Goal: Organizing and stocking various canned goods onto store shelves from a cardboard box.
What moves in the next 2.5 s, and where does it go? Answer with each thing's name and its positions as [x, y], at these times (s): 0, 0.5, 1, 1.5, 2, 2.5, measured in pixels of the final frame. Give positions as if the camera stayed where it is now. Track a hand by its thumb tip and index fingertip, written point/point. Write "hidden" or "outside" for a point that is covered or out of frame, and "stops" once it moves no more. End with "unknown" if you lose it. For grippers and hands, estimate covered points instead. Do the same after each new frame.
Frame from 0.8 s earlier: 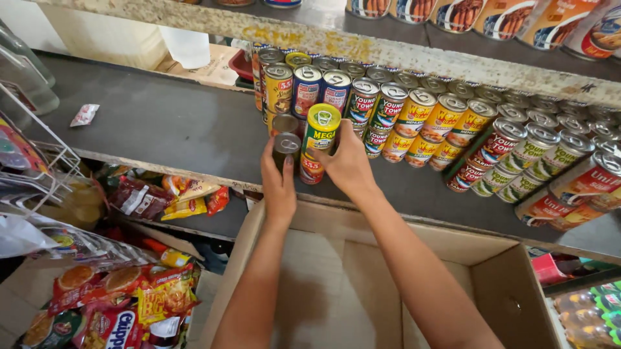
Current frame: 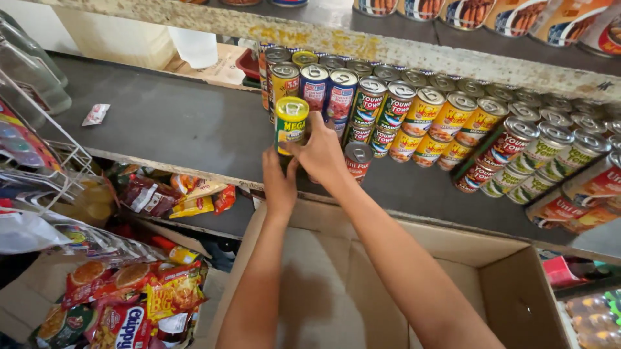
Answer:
green and yellow Mega sardines can: [290, 125] [297, 123] [306, 113] [298, 126] stops
left hand: [295, 159]/[279, 142] [296, 159]/[280, 139] [297, 158]/[282, 139] [300, 159]/[284, 140] [299, 162]/[281, 141] [330, 183]/[334, 163]
right hand: [283, 144]/[302, 117] [288, 142]/[307, 116] [302, 119]/[310, 80] [290, 127]/[292, 95] [324, 119]/[332, 92] [355, 183]/[369, 167]

